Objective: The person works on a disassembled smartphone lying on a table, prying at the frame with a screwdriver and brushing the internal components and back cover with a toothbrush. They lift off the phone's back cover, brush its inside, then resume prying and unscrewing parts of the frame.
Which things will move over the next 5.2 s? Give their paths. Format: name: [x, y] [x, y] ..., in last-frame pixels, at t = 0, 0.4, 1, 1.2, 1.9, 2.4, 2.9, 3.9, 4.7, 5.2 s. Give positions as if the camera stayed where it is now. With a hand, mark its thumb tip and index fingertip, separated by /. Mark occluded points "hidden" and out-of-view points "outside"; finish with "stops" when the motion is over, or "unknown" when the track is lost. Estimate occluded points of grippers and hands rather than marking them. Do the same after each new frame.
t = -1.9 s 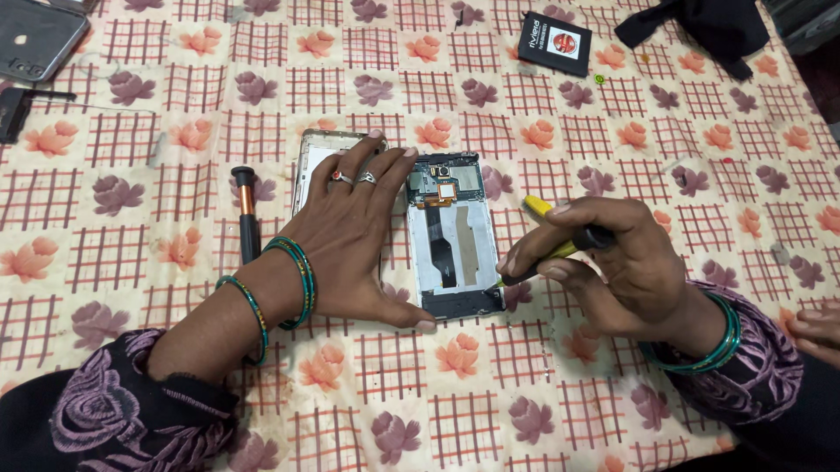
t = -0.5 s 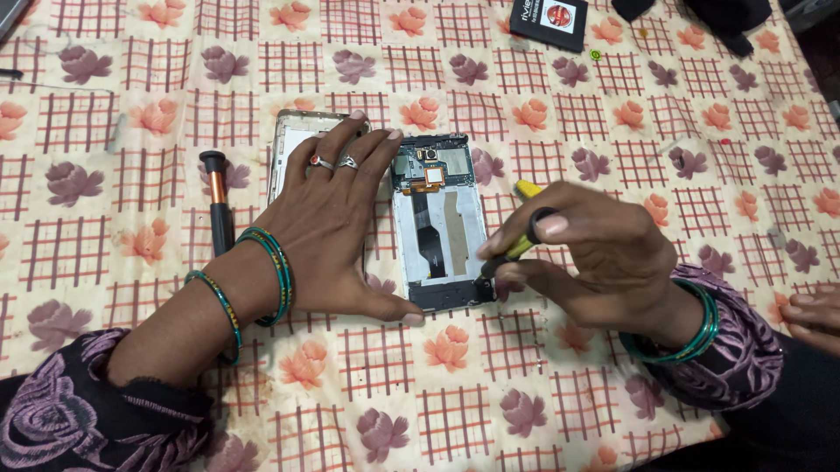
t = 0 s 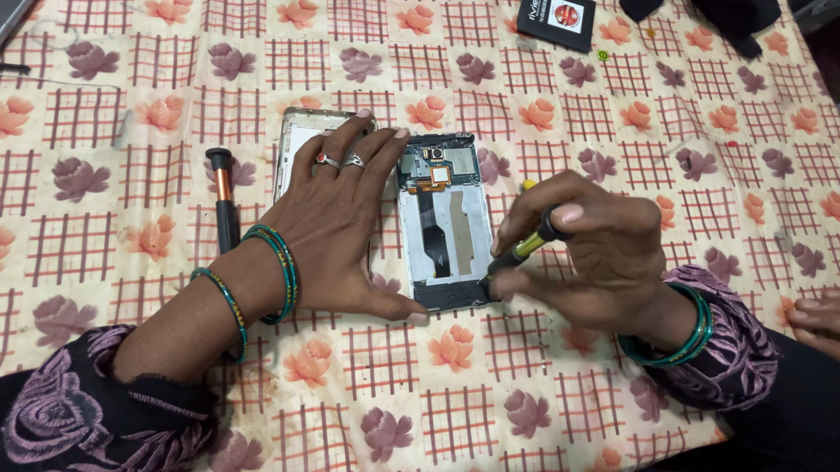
green and black screwdriver: [525, 248] [528, 244] [529, 246] [529, 249] [527, 273] [531, 255] [534, 269] [524, 270] [581, 188] [507, 258]
left hand: [416, 318]/[391, 134] [415, 315]/[392, 134] [418, 319]/[393, 136] [418, 318]/[393, 134] [422, 320]/[396, 135] [423, 317]/[398, 133] [426, 320]/[398, 133] [427, 317]/[402, 131] [423, 313]/[410, 133] [419, 315]/[409, 135]
right hand: [512, 282]/[556, 212] [520, 277]/[546, 215] [529, 281]/[553, 217] [518, 287]/[545, 231] [509, 304]/[539, 245] [525, 274]/[521, 245] [535, 287]/[548, 240] [520, 292]/[542, 253] [557, 201]/[640, 113] [492, 276]/[549, 213]

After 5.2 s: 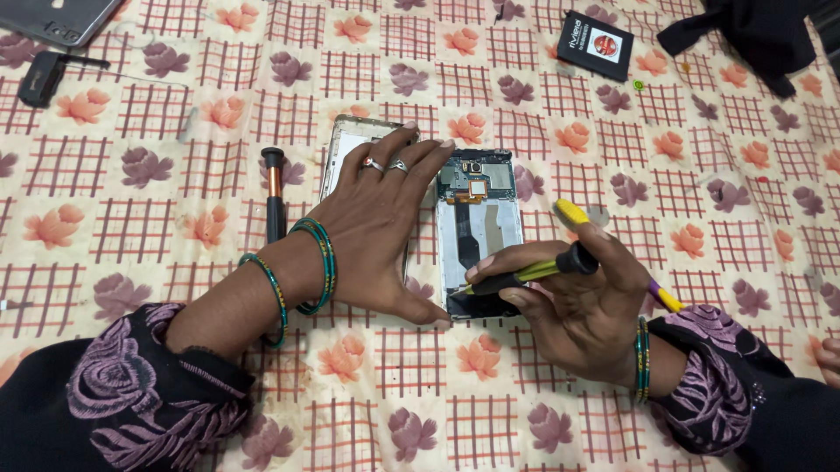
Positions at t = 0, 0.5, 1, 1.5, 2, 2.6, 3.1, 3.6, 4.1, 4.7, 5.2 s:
green and black screwdriver: [530, 273] [496, 272] [489, 255] [467, 272] [469, 267] [552, 115] [512, 150] [540, 134] [579, 152] [510, 256] [502, 259]
left hand: [435, 322]/[440, 147] [437, 320]/[440, 144] [436, 319]/[437, 141] [437, 323]/[438, 143] [435, 324]/[436, 145] [455, 318]/[435, 137] [436, 304]/[401, 136] [440, 308]/[411, 144] [451, 322]/[421, 155] [440, 325]/[417, 157] [441, 326]/[420, 155]
right hand: [512, 289]/[577, 233] [488, 292]/[521, 237] [459, 287]/[512, 219] [454, 296]/[467, 241] [449, 289]/[471, 227] [530, 219]/[527, 116] [522, 296]/[503, 150] [522, 273]/[499, 131] [566, 173]/[557, 147] [515, 274]/[511, 225] [506, 276]/[500, 234]

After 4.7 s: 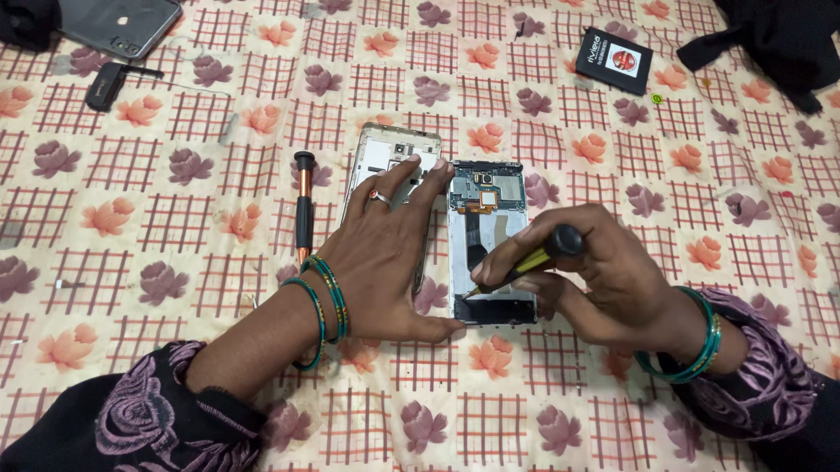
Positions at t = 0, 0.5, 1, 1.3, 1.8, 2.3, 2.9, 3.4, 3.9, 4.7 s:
green and black screwdriver: [525, 264] [515, 266] [508, 275] [500, 280] [507, 262] [493, 268] [466, 288] [459, 290] [463, 290] [594, 249]
right hand: [530, 282]/[526, 232] [521, 283]/[514, 241] [513, 297]/[505, 255] [504, 299]/[514, 228] [508, 288]/[529, 229] [494, 295]/[493, 235] [460, 306]/[456, 256] [457, 307]/[450, 251] [464, 305]/[447, 256] [582, 269]/[573, 208]

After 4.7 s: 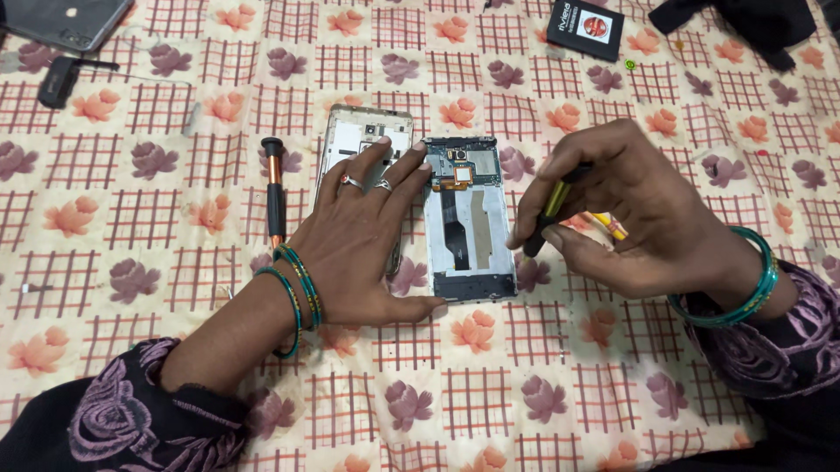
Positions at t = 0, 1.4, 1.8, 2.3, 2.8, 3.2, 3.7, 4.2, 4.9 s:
green and black screwdriver: [553, 206] [487, 288] [527, 210] [553, 146] [584, 161] stops
yellow and purple toothbrush: [612, 228] [612, 228] [612, 228] [612, 228] [627, 229] [606, 193] [438, 135] [453, 158] [499, 229]
silver phone back cover: [364, 168] [364, 168] [364, 168] [363, 150] [348, 161] [378, 167] [411, 199] [413, 193] [376, 153]
left hand: [432, 307]/[416, 161] [418, 292]/[372, 138] [409, 263]/[346, 145] [375, 191]/[333, 109] [306, 151]/[385, 135] [377, 155]/[387, 150] [343, 137]/[440, 144] [360, 137]/[440, 139] [314, 106]/[408, 108]
right hand: [565, 242]/[552, 180] [487, 318]/[473, 285] [517, 224]/[518, 224] [543, 158]/[542, 129] [618, 217]/[648, 212] [596, 221]/[609, 194] [502, 160]/[467, 131] [495, 183]/[472, 151] [526, 226]/[502, 222]

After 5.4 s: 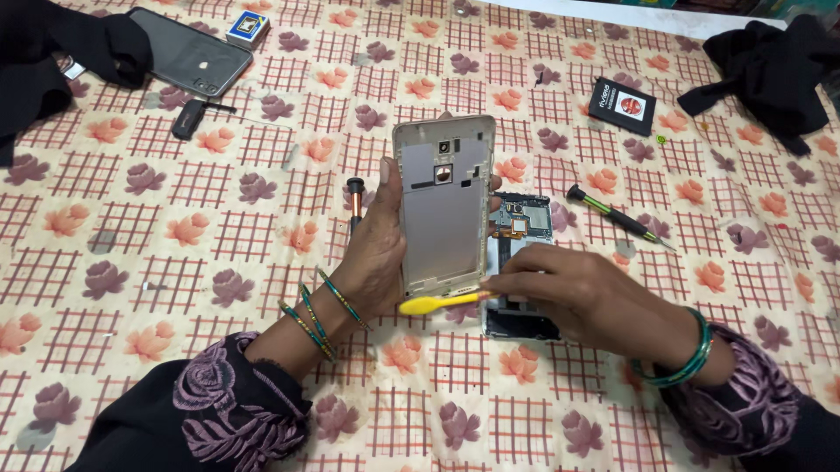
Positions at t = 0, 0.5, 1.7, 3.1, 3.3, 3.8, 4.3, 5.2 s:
yellow and purple toothbrush: [488, 295] [530, 240] [544, 190] [522, 301] [507, 264] [593, 186] [552, 191] [602, 174]
silver phone back cover: [444, 210] [451, 215] [466, 230] [453, 223] [454, 223] [446, 217] [467, 224] [473, 227]
left hand: [387, 158]/[477, 169] [396, 166]/[475, 171] [419, 188]/[480, 182] [400, 168]/[467, 153] [396, 169]/[477, 164] [421, 175]/[443, 179] [420, 174]/[450, 150] [461, 225]/[468, 170]
right hand: [527, 309]/[495, 289] [546, 244]/[533, 234] [559, 195]/[550, 178] [548, 289]/[527, 297] [541, 264]/[510, 262] [618, 206]/[599, 187] [577, 205]/[560, 192] [625, 187]/[609, 173]

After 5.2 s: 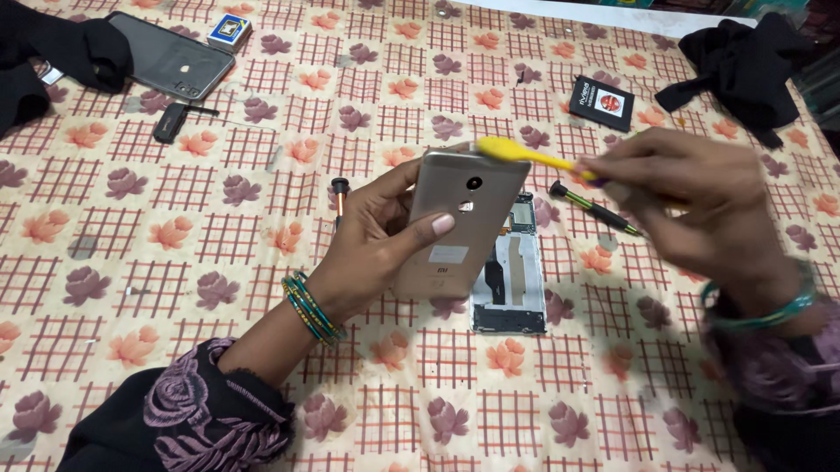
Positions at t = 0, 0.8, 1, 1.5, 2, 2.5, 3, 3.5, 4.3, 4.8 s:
green and black screwdriver: [597, 211] [597, 211] [597, 211] [597, 211] [597, 211] [597, 211] [597, 211] [591, 208] [595, 163] [582, 159]
yellow and purple toothbrush: [584, 170] [583, 199] [584, 249] [584, 268] stops
silver phone back cover: [459, 226] [403, 199] [378, 195] [405, 220] [471, 266] [487, 269] [415, 240] [394, 220] stops
left hand: [448, 224]/[454, 169] [351, 160]/[387, 156] [342, 164]/[372, 163] [364, 174]/[382, 167] [432, 216]/[429, 190] [451, 218]/[451, 186] [379, 209]/[387, 154] [472, 272]/[443, 182] [486, 348]/[445, 212] [484, 350]/[446, 209]
right hand: [607, 183]/[591, 169] [595, 208]/[591, 199] [572, 245]/[574, 232] [575, 275]/[591, 267] [503, 382]/[492, 215] [507, 380]/[493, 207] [548, 246]/[557, 164] [601, 223]/[612, 206] [573, 187]/[607, 129] [558, 185]/[604, 117]

